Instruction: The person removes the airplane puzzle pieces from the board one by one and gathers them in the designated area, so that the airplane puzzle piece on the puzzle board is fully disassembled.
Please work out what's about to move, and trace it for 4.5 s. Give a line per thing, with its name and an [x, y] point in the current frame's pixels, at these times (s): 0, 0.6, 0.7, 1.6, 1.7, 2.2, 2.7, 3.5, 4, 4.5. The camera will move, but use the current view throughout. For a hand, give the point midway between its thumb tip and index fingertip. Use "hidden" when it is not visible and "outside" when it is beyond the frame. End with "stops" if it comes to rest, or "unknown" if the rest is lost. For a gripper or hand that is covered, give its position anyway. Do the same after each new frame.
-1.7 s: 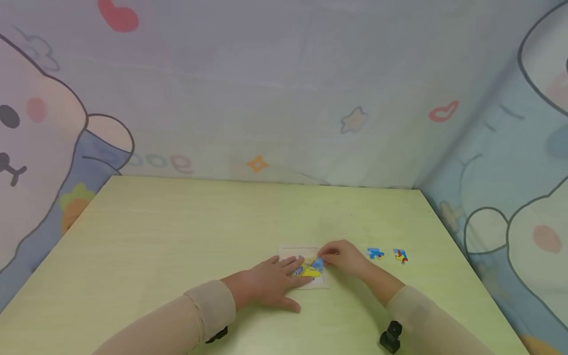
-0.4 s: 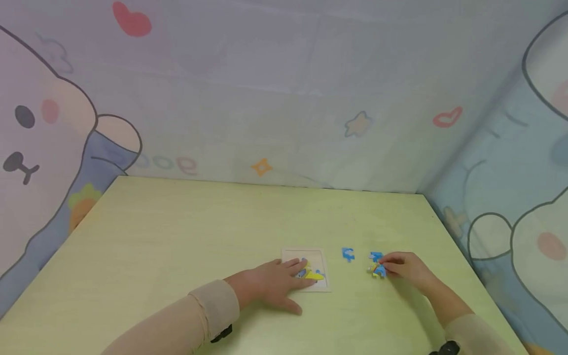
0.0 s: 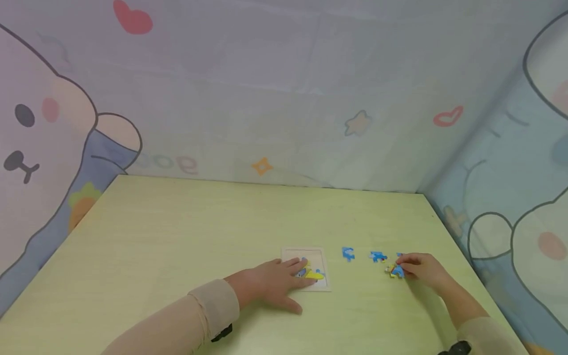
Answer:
blue and yellow puzzle edge piece: [396, 271] [408, 276] stops
right hand: [390, 260] [401, 263] [403, 264] [401, 262] [399, 261] [365, 250] [310, 258] [305, 258] [306, 256] [307, 254]

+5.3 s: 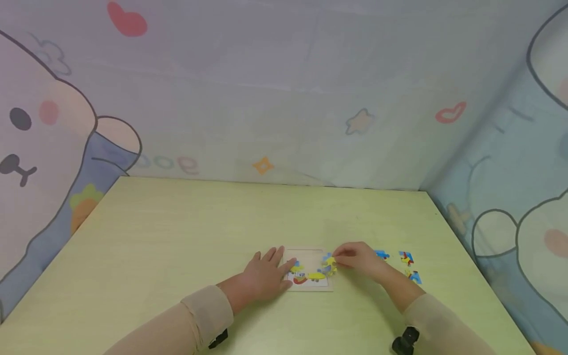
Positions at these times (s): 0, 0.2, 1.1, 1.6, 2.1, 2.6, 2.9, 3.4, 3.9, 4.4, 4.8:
yellow and blue four-tab puzzle piece: [329, 263] [341, 263] [374, 267] [383, 271] [386, 273] stops
right hand: [329, 253] [340, 252] [370, 257] [378, 260] [380, 264] [381, 263] [382, 264] [369, 257] [327, 252] [297, 257] [295, 257]

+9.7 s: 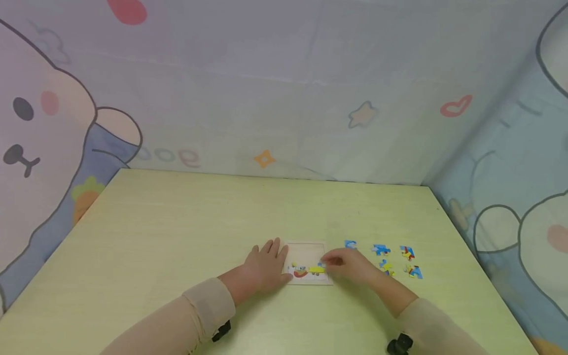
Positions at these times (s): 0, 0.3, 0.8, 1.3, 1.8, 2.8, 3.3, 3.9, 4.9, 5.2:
white and yellow puzzle corner piece: [319, 273] [319, 273] [320, 273] [320, 272] [323, 271] [343, 271] [361, 271] [381, 275] [416, 290] [422, 294]
right hand: [320, 260] [317, 263] [317, 263] [317, 261] [319, 258] [337, 257] [355, 257] [373, 261] [406, 275] [410, 278]

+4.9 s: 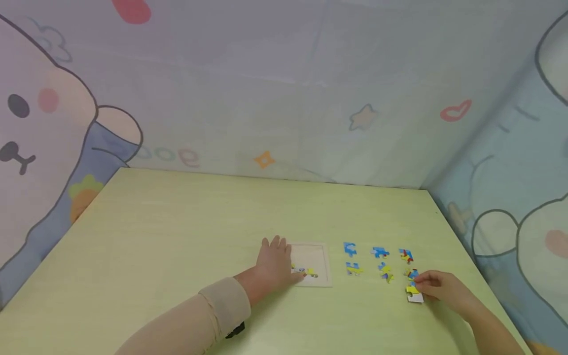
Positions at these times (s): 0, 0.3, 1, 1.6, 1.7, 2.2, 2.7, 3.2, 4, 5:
white, red and yellow puzzle piece: [308, 275] [308, 275] [308, 275] [308, 275] [308, 275] [304, 275] [304, 273] [326, 274] [365, 280] [388, 287]
right hand: [405, 278] [409, 280] [409, 279] [336, 264] [322, 265] [308, 266] [309, 263] [326, 263] [361, 268] [384, 277]

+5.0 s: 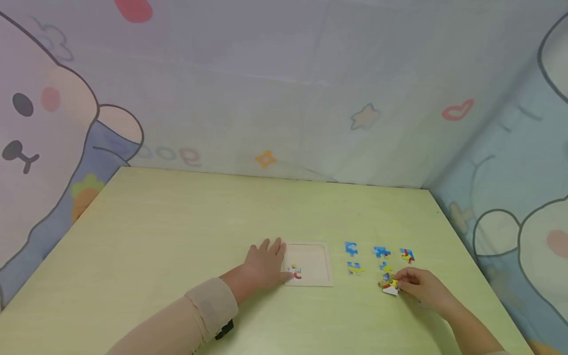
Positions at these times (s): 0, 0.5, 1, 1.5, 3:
right hand: [385, 277] [388, 281] [389, 282] [383, 276] [297, 265]

